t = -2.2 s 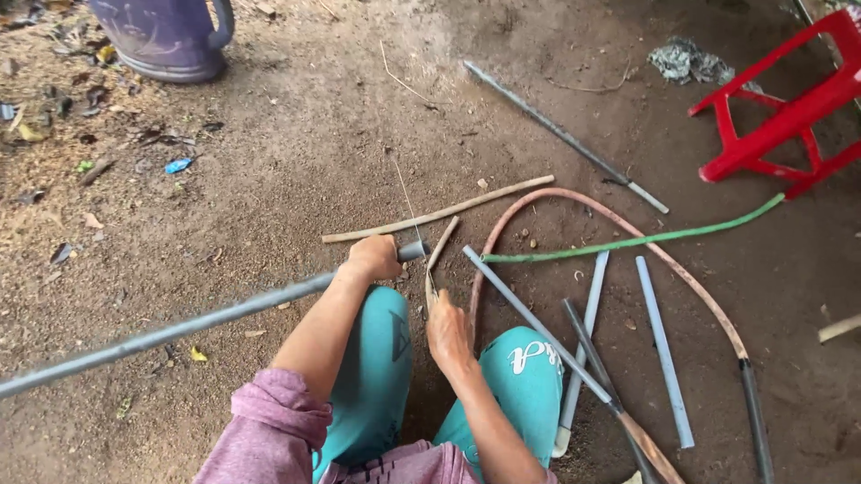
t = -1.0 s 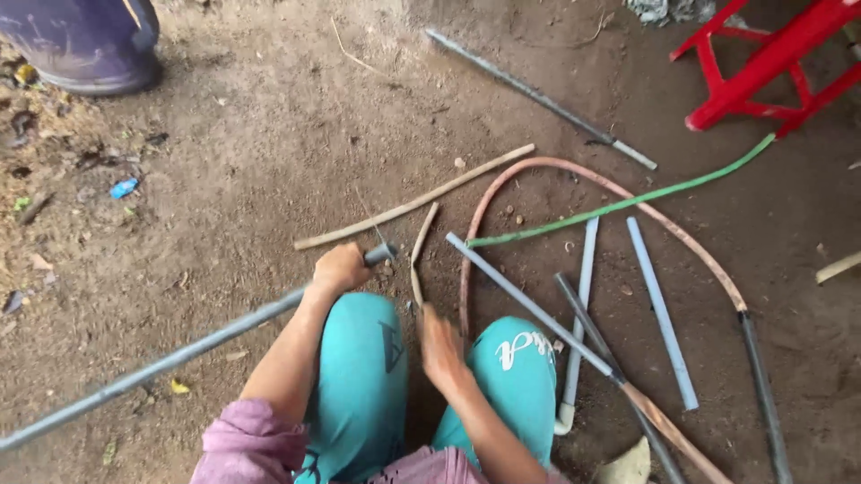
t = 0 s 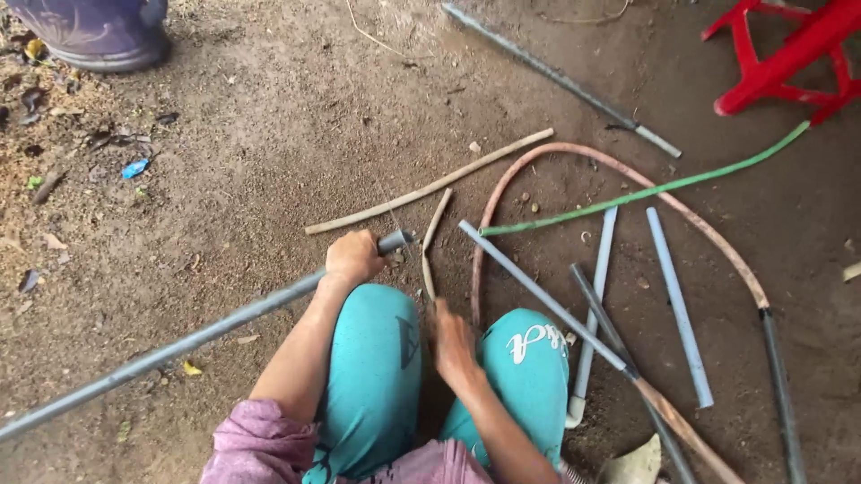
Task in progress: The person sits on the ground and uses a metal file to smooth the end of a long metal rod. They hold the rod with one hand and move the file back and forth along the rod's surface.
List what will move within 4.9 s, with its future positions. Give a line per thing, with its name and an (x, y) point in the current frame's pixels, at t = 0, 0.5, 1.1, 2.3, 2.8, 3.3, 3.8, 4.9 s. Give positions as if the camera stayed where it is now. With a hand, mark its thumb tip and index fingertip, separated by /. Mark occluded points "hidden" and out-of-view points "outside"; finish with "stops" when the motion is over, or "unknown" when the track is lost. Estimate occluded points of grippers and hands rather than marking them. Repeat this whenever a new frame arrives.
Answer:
thin metal file blade: (412, 253) (395, 212) (405, 239) (401, 245) (387, 204) (393, 216) (398, 242) (404, 248)
right hand: (419, 285)/(432, 300) (427, 292)/(431, 282) (431, 301)/(427, 296) (428, 317)/(427, 289) (435, 330)/(437, 308) (413, 279)/(413, 273) (420, 292)/(421, 282) (438, 320)/(435, 299)

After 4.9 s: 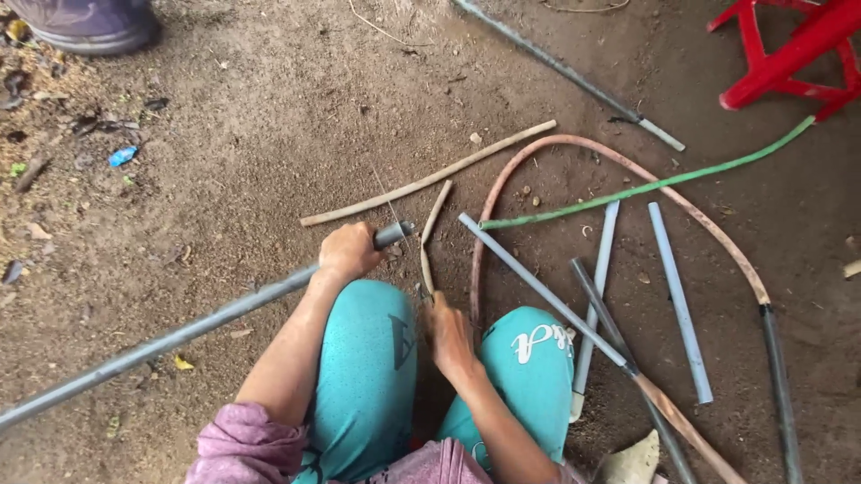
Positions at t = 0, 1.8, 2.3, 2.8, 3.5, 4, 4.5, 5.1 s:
long grey pipe: (207, 323) (205, 339) stops
thin metal file blade: (405, 237) (398, 196) (400, 222) (400, 228) (407, 235) (394, 200) (398, 205) (399, 218)
left hand: (376, 253)/(376, 245) (398, 262)/(385, 253) (390, 263)/(376, 254) stops
right hand: (439, 311)/(436, 290) (423, 279)/(419, 281) (424, 307)/(421, 278) (452, 305)/(438, 291) (436, 315)/(435, 288) (412, 273)/(418, 272) (424, 271)/(419, 278) (427, 284)/(427, 279)

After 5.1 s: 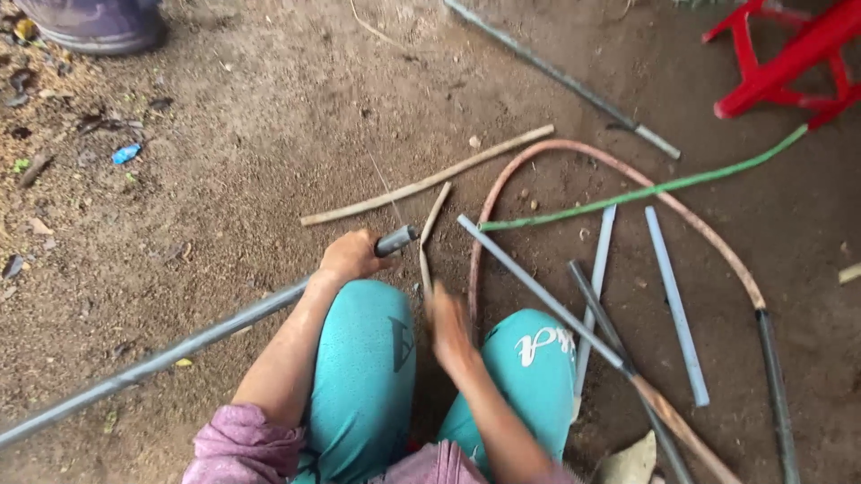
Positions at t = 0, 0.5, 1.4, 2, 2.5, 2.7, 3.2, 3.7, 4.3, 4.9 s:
long grey pipe: (209, 336) (208, 339) (204, 331) (212, 334) (207, 330) (211, 329) (231, 325) (226, 328) (231, 334) (237, 336)
thin metal file blade: (401, 223) (400, 215) (402, 229) (394, 201) (392, 199) (408, 237) (403, 244) (407, 244) (396, 221) (409, 260)
right hand: (428, 288)/(427, 284) (426, 288)/(421, 300) (424, 296)/(427, 288) (421, 277)/(418, 281) (417, 281)/(415, 282) (426, 298)/(426, 290) (421, 314)/(426, 316) (426, 322)/(426, 309) (420, 300)/(420, 284) (454, 308)/(431, 299)

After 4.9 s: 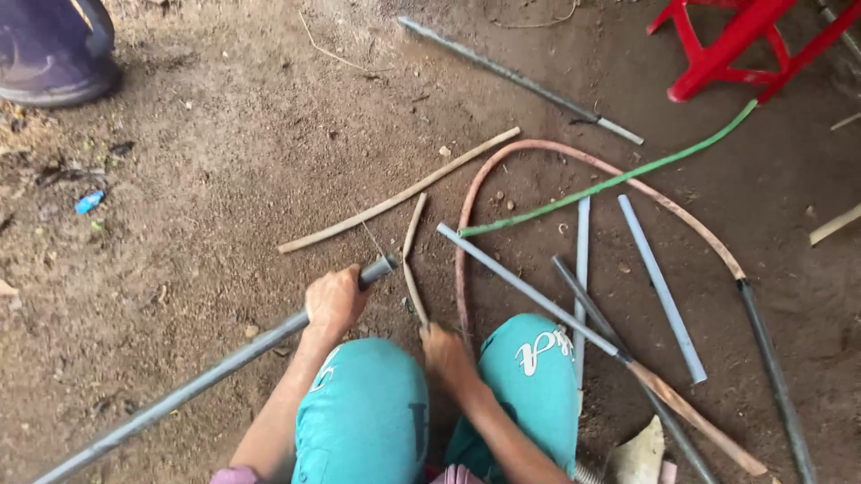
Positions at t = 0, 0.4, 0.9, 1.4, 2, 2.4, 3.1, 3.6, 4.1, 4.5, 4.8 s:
long grey pipe: (222, 372) (212, 378) (201, 383) (191, 384) (189, 392) (185, 397) (190, 387) (191, 385) (188, 394) stops
thin metal file blade: (391, 269) (391, 261) (373, 236) (391, 268) (377, 244) (380, 248) (377, 248) (392, 276) (377, 238) stops
right hand: (443, 310)/(419, 304) (415, 325)/(412, 307) (411, 330)/(406, 305) (416, 343)/(418, 327) (411, 328)/(413, 306) (417, 337)/(414, 318) (413, 330)/(415, 311) (427, 354)/(419, 337) (430, 311)/(416, 300) (412, 311)/(410, 292) (406, 321)/(408, 307)

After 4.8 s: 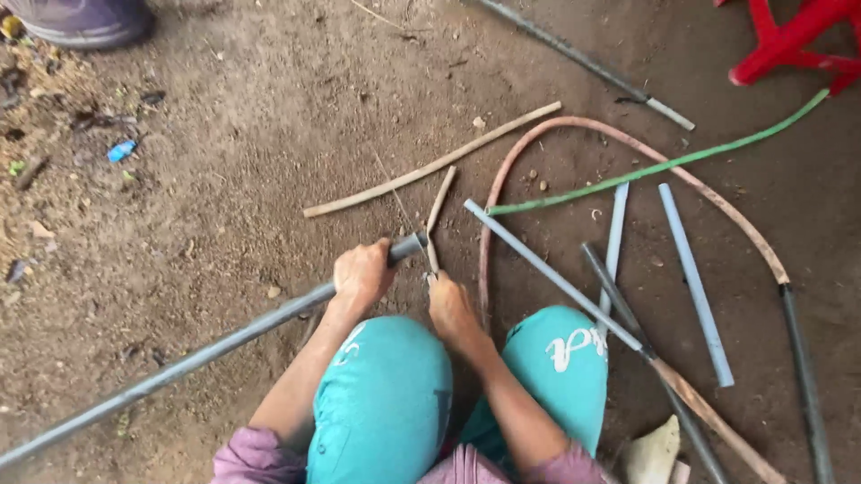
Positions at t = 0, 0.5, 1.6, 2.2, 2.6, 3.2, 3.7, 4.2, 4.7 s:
long grey pipe: (214, 350) (218, 341) (216, 342) (217, 347) (222, 344) (207, 329) (211, 373) stops
thin metal file blade: (406, 215) (418, 243) (416, 253) (406, 230) (413, 226) (394, 191) (410, 234) (448, 225) (417, 239)
left hand: (388, 267)/(386, 259) (388, 268)/(386, 258) (386, 269)/(385, 257) (386, 270)/(383, 257) (395, 272)/(389, 257) (379, 250)/(371, 243) (410, 281)/(397, 270) (406, 281)/(394, 273) (397, 278)/(394, 270)
right hand: (426, 304)/(430, 290) (435, 326)/(435, 308) (439, 326)/(434, 314) (427, 312)/(435, 297) (429, 303)/(432, 297) (427, 276)/(434, 273) (442, 303)/(445, 307) (462, 306)/(462, 300) (454, 312)/(450, 313)

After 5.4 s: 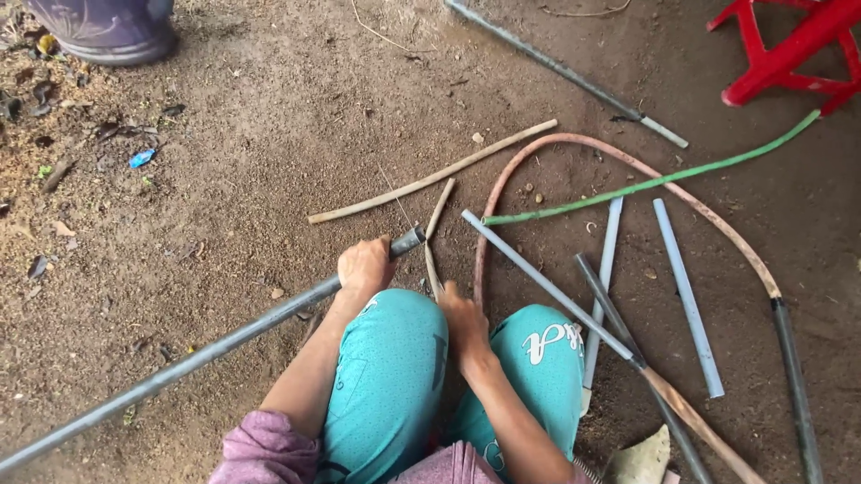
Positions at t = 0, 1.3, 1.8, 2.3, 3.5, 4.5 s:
long grey pipe: (213, 351) (226, 348) (220, 348) (217, 349) (229, 346) (224, 345)
thin metal file blade: (409, 225) (408, 223) (409, 233) (415, 250) stops
right hand: (432, 304)/(435, 305) (429, 304)/(431, 288) (429, 301)/(430, 302) (437, 314)/(442, 304) (437, 310)/(438, 304) (427, 306)/(434, 311)

